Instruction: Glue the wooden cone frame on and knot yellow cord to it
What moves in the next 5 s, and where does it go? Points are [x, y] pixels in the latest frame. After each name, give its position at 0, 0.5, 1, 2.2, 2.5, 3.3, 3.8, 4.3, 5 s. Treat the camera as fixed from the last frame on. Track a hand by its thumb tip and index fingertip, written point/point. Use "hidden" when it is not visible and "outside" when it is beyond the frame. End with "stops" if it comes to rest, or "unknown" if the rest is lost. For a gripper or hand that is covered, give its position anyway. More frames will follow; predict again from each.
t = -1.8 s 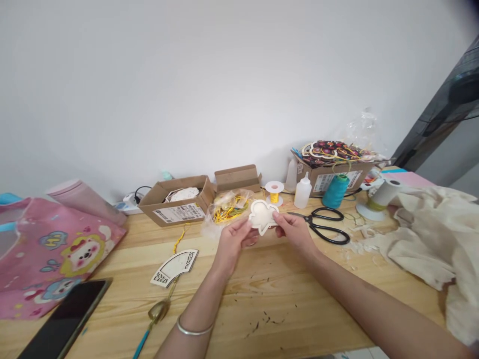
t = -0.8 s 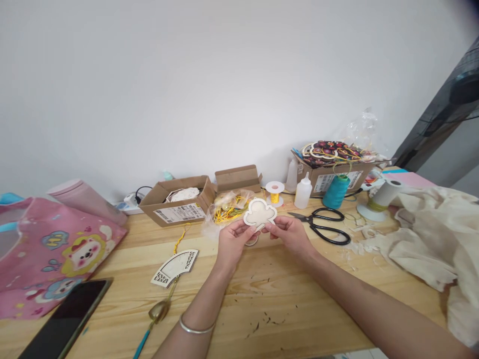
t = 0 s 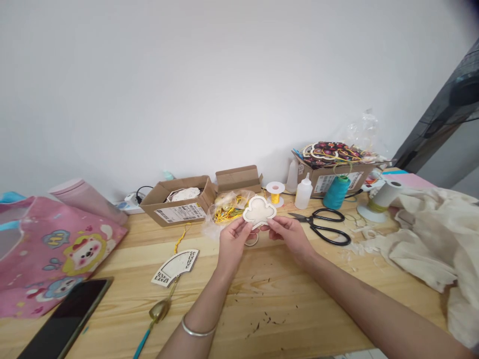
solid cream cone-shaped plaque: [259, 211] [259, 213] [262, 209] [253, 234] [252, 232] [257, 228] [217, 221] [232, 223] [248, 233]
wooden cone outline frame: [251, 237] [251, 237] [251, 237] hidden hidden hidden [249, 234] [261, 219] [251, 226]
left hand: [253, 224]/[253, 214] [251, 222]/[254, 218] [254, 222]/[242, 204] [231, 216]/[258, 211] [231, 217]/[258, 213] [247, 220]/[257, 212] [201, 214]/[218, 201] [220, 212]/[236, 205] [246, 226]/[251, 212]
right hand: [269, 221]/[263, 222] [270, 220]/[262, 224] [268, 222]/[261, 222] [276, 216]/[275, 209] [255, 250]/[256, 214] [255, 250]/[259, 211] [256, 246]/[256, 249] [271, 226]/[269, 227] [260, 247]/[257, 217]

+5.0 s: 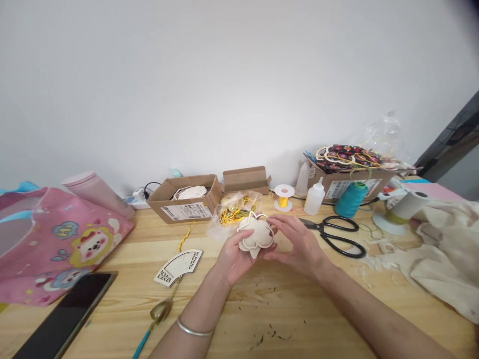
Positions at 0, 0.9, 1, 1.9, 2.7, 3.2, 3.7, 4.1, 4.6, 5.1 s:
solid cream cone-shaped plaque: [254, 236] [263, 247] [266, 253] [270, 262] stops
wooden cone outline frame: [259, 229] [273, 232] [271, 240] [282, 237] [265, 225] [263, 233] [257, 232] [257, 231] [268, 225] [246, 230]
left hand: [253, 230]/[259, 214] [248, 223]/[273, 223] [248, 223]/[280, 229] [270, 239]/[269, 231] [256, 225]/[262, 226] [244, 221]/[266, 213] [233, 218]/[261, 215] [233, 217]/[262, 214] [269, 237]/[256, 208] [232, 237]/[244, 208]
right hand: [268, 253]/[265, 221] [285, 222]/[281, 219] [284, 225]/[279, 225] [301, 223]/[303, 226] [284, 225]/[281, 226] [279, 226]/[275, 233] [275, 232]/[270, 240] [277, 230]/[270, 240] [281, 227]/[280, 234] [319, 203]/[325, 195]

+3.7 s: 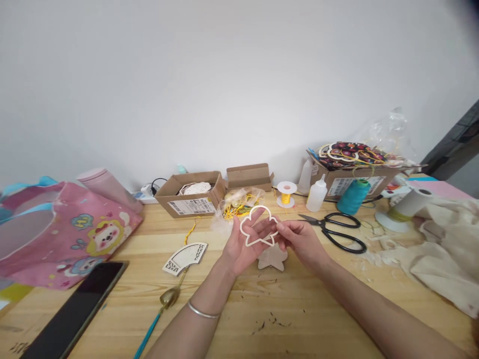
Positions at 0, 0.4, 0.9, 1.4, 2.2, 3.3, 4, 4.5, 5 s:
wooden cone outline frame: [259, 226] [259, 226] [270, 220] [248, 223] [244, 224] [255, 219] [256, 217] [268, 226] [275, 235]
white squeeze glue bottle: [317, 194] [317, 194] [317, 194] [317, 194] [314, 195] [326, 192] [315, 194] [302, 205] [293, 214]
left hand: [236, 213]/[263, 210] [237, 212]/[264, 209] [271, 231]/[258, 203] [235, 229]/[247, 203] [222, 220]/[244, 203] [240, 212]/[260, 205] [242, 211]/[258, 204] [253, 215]/[273, 212] [257, 219]/[282, 221]
right hand: [277, 226]/[271, 234] [278, 225]/[272, 234] [282, 221]/[281, 228] [320, 199]/[326, 192] [308, 202]/[317, 190] [348, 183]/[332, 183] [322, 191]/[307, 190] [307, 203]/[292, 201] [292, 218]/[285, 213]

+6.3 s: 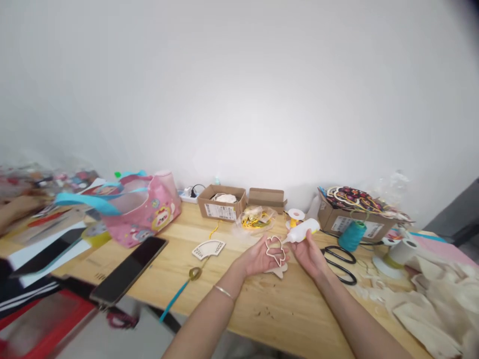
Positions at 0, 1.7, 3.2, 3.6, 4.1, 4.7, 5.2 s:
wooden cone outline frame: [275, 250] [277, 241] [289, 239] [289, 239] [293, 242] stops
white squeeze glue bottle: [302, 231] [314, 220] [330, 223] [328, 225] [330, 224] [330, 225] [327, 227]
left hand: [266, 232]/[280, 237] [268, 227]/[282, 231] [279, 230]/[298, 234] [277, 229]/[299, 237] [282, 231]/[300, 237] stops
right hand: [306, 227]/[299, 222] [310, 220]/[309, 219] [323, 223]/[327, 218] [317, 226]/[323, 220] [319, 225]/[324, 220] [318, 226]/[324, 222] [312, 229]/[318, 227]

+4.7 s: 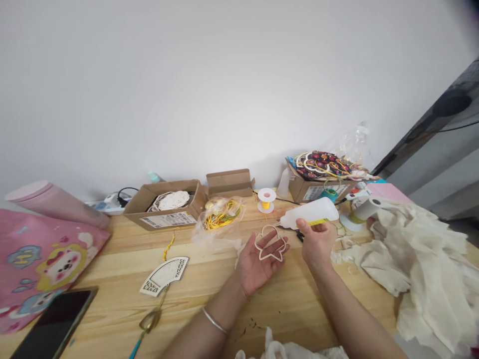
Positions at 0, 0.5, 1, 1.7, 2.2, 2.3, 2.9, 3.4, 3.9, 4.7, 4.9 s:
white squeeze glue bottle: [309, 214] [305, 217] [304, 217] [304, 217] [303, 220] [303, 219] [304, 218] [299, 222] [296, 226] [298, 224] [299, 223]
right hand: [295, 219]/[300, 210] [290, 223]/[295, 218] [288, 222]/[294, 217] [288, 224]/[293, 218] [286, 225]/[294, 213] [287, 224]/[294, 214] [288, 225]/[295, 212] [283, 227]/[291, 213] [279, 236]/[292, 210] [281, 233]/[296, 207] [283, 230]/[298, 207]

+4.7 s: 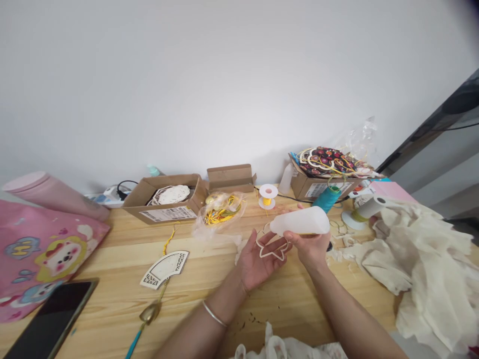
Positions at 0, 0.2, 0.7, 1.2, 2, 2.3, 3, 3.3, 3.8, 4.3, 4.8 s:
wooden cone outline frame: [272, 242] [272, 242] [272, 242] [269, 239] [271, 241] [271, 241] [266, 236] [264, 235] [264, 235] [263, 235] [259, 232]
white squeeze glue bottle: [300, 221] [302, 220] [306, 217] [308, 214] [302, 220] [304, 218] [307, 215] [305, 216] [306, 217] [306, 218] [328, 208]
left hand: [257, 229]/[277, 231] [257, 229]/[278, 232] [257, 229]/[279, 229] [252, 228]/[275, 227] [256, 229]/[278, 230] [256, 229]/[278, 230] [251, 226]/[272, 225] [249, 224]/[270, 224] [247, 224]/[269, 224] [247, 224]/[269, 223] [239, 223]/[267, 222]
right hand: [283, 230]/[299, 204] [285, 227]/[301, 203] [289, 222]/[301, 205] [290, 221]/[298, 209] [284, 227]/[300, 203] [287, 224]/[303, 203] [290, 223]/[299, 207] [288, 224]/[303, 204] [289, 224]/[304, 203] [288, 224]/[302, 204] [319, 208]/[320, 196]

